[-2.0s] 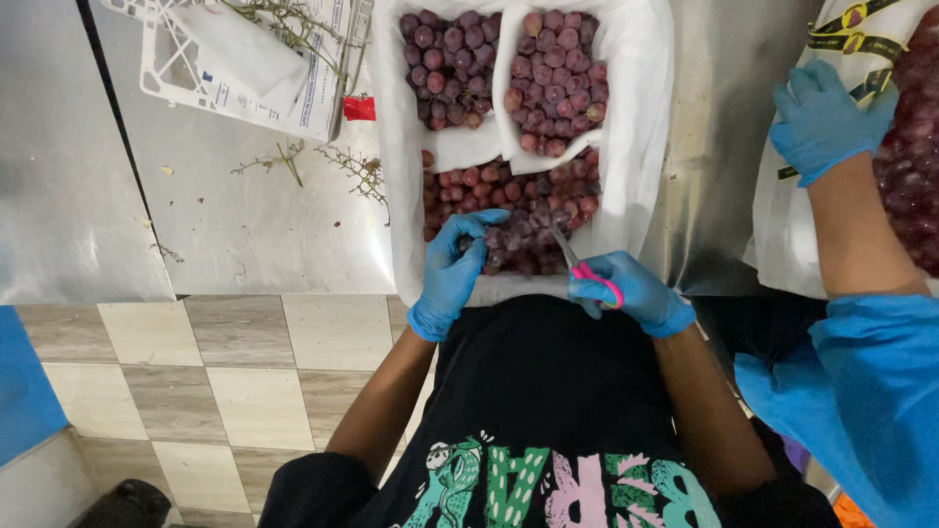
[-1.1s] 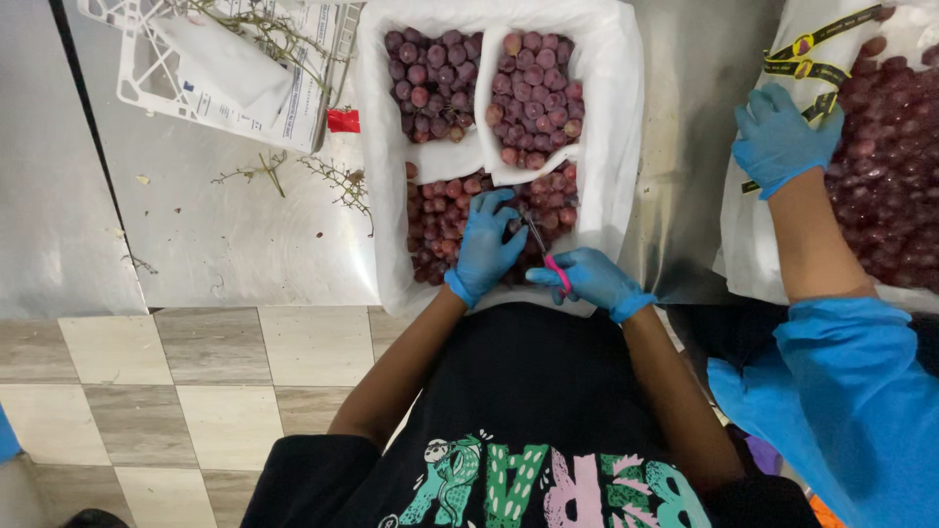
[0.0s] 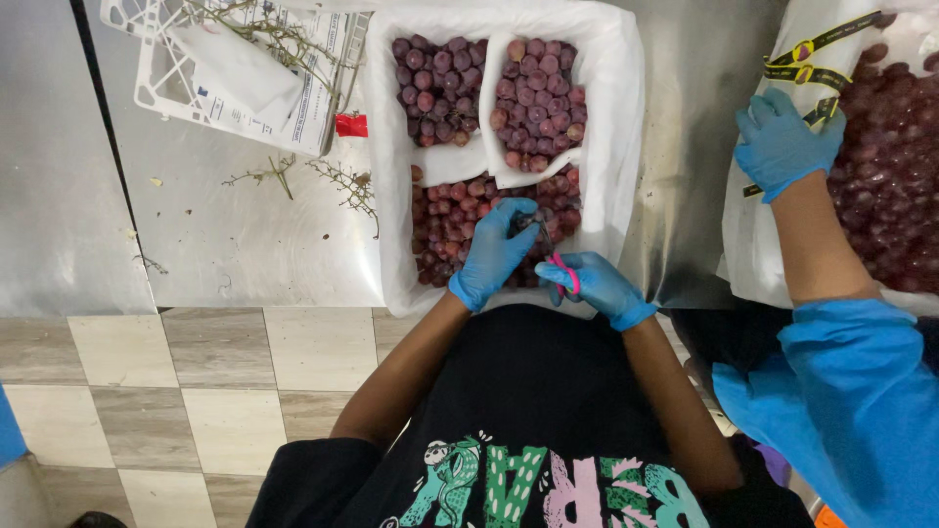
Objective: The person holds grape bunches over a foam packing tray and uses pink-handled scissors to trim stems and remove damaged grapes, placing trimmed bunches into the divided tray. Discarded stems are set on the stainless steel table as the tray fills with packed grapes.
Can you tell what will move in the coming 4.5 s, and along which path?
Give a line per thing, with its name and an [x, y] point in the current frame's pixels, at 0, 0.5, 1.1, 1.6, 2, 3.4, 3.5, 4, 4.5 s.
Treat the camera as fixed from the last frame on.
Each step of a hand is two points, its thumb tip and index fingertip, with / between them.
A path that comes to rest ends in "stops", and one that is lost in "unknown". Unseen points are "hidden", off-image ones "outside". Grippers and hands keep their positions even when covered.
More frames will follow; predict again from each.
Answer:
pink-handled scissors: [556, 257] [554, 251] [565, 262] [540, 267] [531, 270] [536, 274] [537, 271] [530, 268] [528, 265]
small purple grape bunch: [537, 221] [538, 228] [491, 249] [492, 241] [505, 211] [507, 219] stops
left hand: [534, 228]/[533, 206] [536, 242]/[525, 185] [480, 269]/[461, 266] [476, 259]/[470, 260] [502, 233]/[495, 234] [502, 246]/[496, 244] [502, 251]/[496, 250] stops
right hand: [540, 266]/[546, 286] [537, 263]/[546, 278] [547, 295]/[550, 277] [533, 299]/[543, 284] [525, 297]/[531, 299] [533, 303]/[536, 303] [536, 307]/[540, 303] [519, 301]/[534, 292] [517, 296]/[533, 288]

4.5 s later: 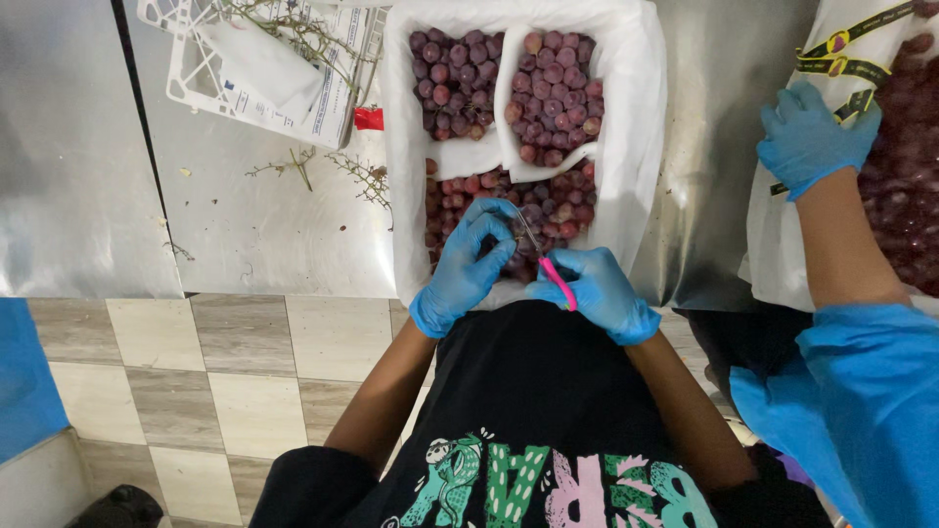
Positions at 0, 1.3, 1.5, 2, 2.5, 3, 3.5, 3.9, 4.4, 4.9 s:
pink-handled scissors: [543, 261] [541, 273] [539, 271] [547, 269] [536, 261] [546, 248] [561, 244] [560, 239] [560, 248] [554, 254]
small purple grape bunch: [522, 219] [524, 230] [521, 228] [519, 225] [531, 222] [549, 213] [545, 221] [543, 215] stops
left hand: [512, 247]/[506, 246] [512, 251]/[508, 248] [512, 244]/[509, 242] [502, 228]/[498, 234] [505, 223]/[505, 223] [531, 193]/[536, 193] [533, 204]/[538, 206] [527, 199]/[532, 206] [515, 194]/[519, 198] [520, 207]/[526, 212]
right hand: [531, 292]/[546, 285] [533, 298]/[541, 302] [528, 296]/[541, 299] [545, 283]/[542, 302] [524, 274]/[533, 289] [532, 258]/[543, 276] [550, 257]/[565, 277] [543, 252]/[560, 267] [547, 265]/[552, 276] [537, 283]/[559, 279]

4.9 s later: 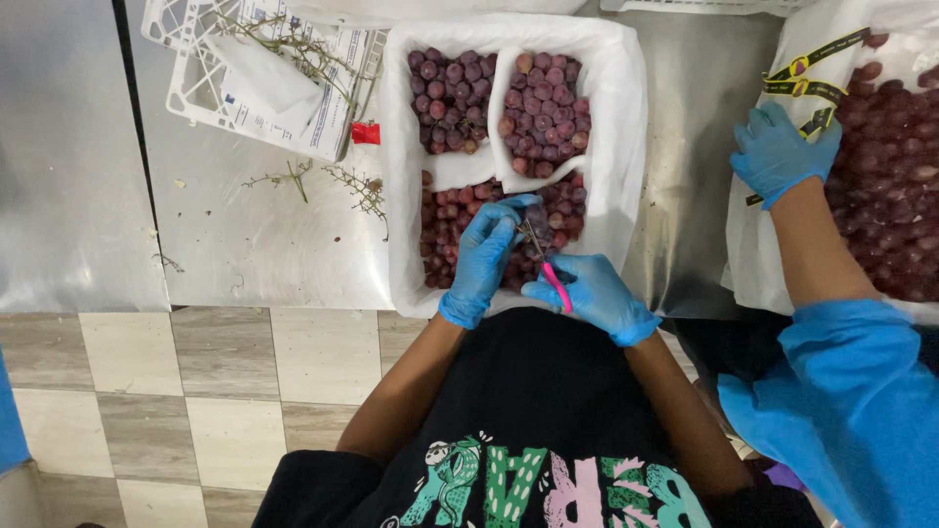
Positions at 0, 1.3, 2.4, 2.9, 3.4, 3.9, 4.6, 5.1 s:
pink-handled scissors: [544, 265] [551, 257] [542, 264] [547, 262] [544, 254] [534, 247] [570, 272] [573, 243]
small purple grape bunch: [533, 223] [529, 218] [514, 210] [501, 190] [486, 186] [495, 180] hidden hidden
left hand: [511, 219]/[517, 224] [503, 205]/[509, 205] [501, 206]/[508, 204] [480, 192]/[499, 185] [499, 189]/[497, 190] [511, 197]/[510, 199] [469, 228]/[465, 221] [440, 111]/[433, 91]
right hand: [529, 293]/[550, 290] [529, 288]/[568, 273] [526, 291]/[559, 282] [527, 281]/[553, 284] [533, 265]/[531, 280] [533, 243]/[521, 270] [550, 290]/[563, 299] [545, 267]/[572, 244]

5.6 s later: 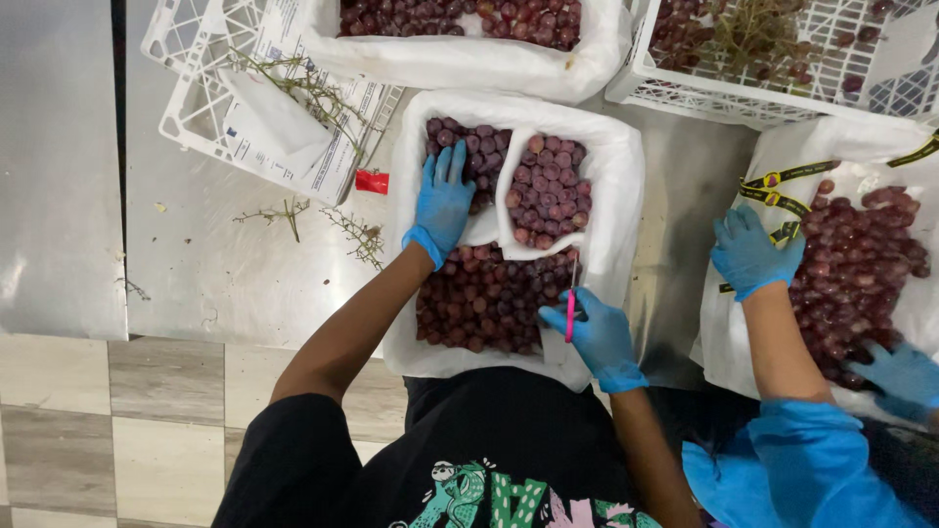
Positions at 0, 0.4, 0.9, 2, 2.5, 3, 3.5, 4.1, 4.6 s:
pink-handled scissors: [572, 293] [560, 277] [569, 297] [572, 292] [564, 288] [530, 326] [539, 328] stops
large purple grape bunch: [478, 173] [478, 173] [478, 173] [469, 158] [462, 175] [496, 248] [506, 288] [513, 299] [511, 305]
left hand: [474, 188]/[471, 183] [472, 183]/[466, 185] [474, 186]/[465, 183] [472, 174]/[472, 169] [429, 179]/[428, 175] [481, 259]/[484, 252] [485, 286]/[490, 273] [490, 297]/[497, 285] [493, 309]/[483, 309]
right hand: [542, 312]/[563, 300] [531, 295]/[554, 280] [538, 315]/[564, 306] [539, 314]/[564, 297] [533, 316]/[553, 292] [515, 362]/[522, 339] [524, 360]/[544, 350] [526, 362]/[548, 345] [522, 366]/[550, 345]

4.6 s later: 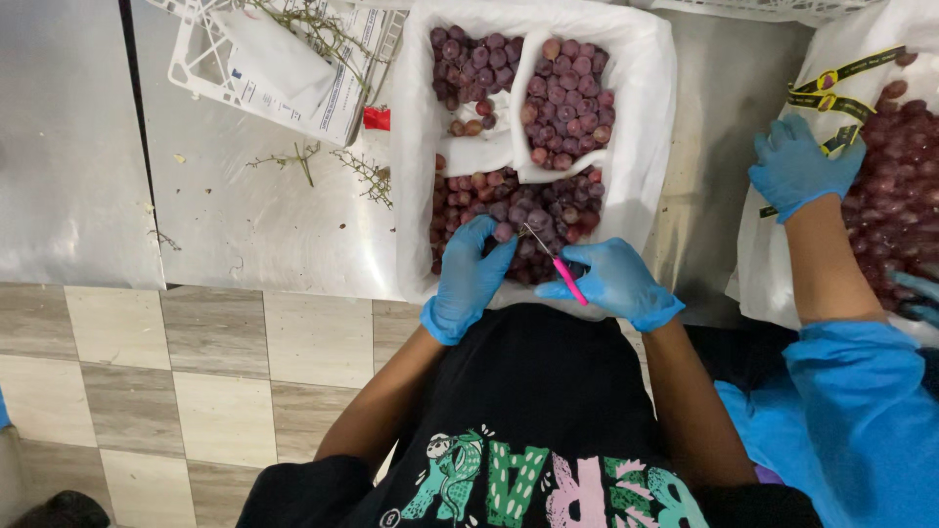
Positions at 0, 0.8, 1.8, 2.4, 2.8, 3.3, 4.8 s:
pink-handled scissors: [556, 261] [562, 272] [557, 273] [558, 282] [557, 277] [547, 274] [529, 289]
large purple grape bunch: [527, 227] [517, 230] [516, 244] [519, 254] [526, 255] [512, 246] [497, 235]
left hand: [511, 239]/[501, 240] [498, 231]/[493, 228] [499, 252]/[493, 248] [498, 265]/[488, 258] [506, 267]/[508, 255] [497, 252]/[490, 247] [488, 232]/[478, 243]
right hand: [541, 295]/[571, 276] [555, 294]/[560, 304] [541, 306]/[569, 287] [546, 319]/[559, 286] [540, 312]/[567, 284] [528, 299]/[563, 288] [517, 315]/[530, 321]

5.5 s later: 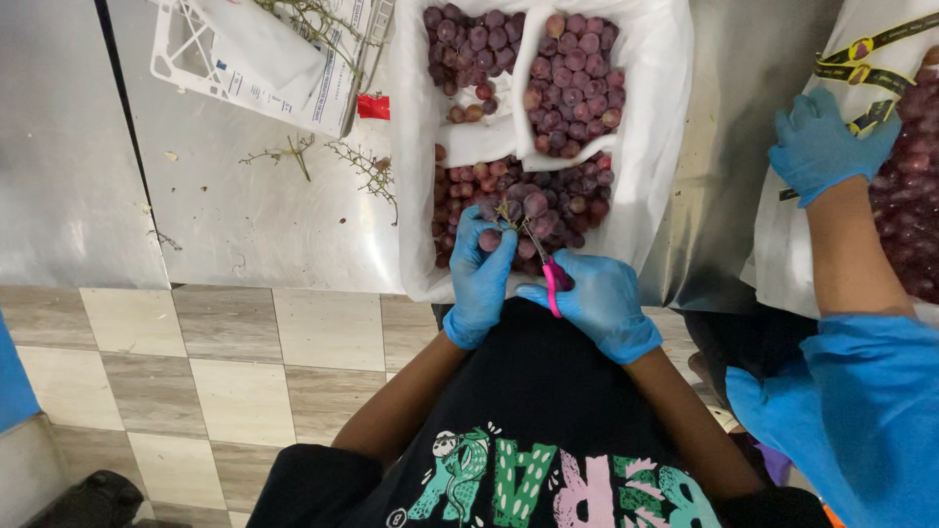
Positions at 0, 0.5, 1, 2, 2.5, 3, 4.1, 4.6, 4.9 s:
pink-handled scissors: [546, 264] [545, 262] [538, 269] [534, 249] [542, 262] [546, 258] [560, 279] [559, 277] [561, 261]
large purple grape bunch: [521, 221] [515, 219] [498, 216] [510, 215] [503, 226] [503, 232] [519, 250] [537, 253] [530, 247]
left hand: [514, 235]/[506, 231] [504, 224]/[495, 231] [485, 216]/[477, 226] [506, 229]/[497, 238] [491, 225]/[480, 237] [498, 232]/[490, 233] [518, 267]/[509, 256] [536, 268]/[523, 262] [522, 257]/[519, 242]
right hand: [524, 294]/[562, 277] [525, 291]/[562, 280] [532, 296]/[540, 302] [517, 268]/[528, 277] [528, 292]/[544, 290] [531, 288]/[562, 270] [555, 314]/[564, 305] [547, 309]/[568, 303] [546, 284]/[560, 293]

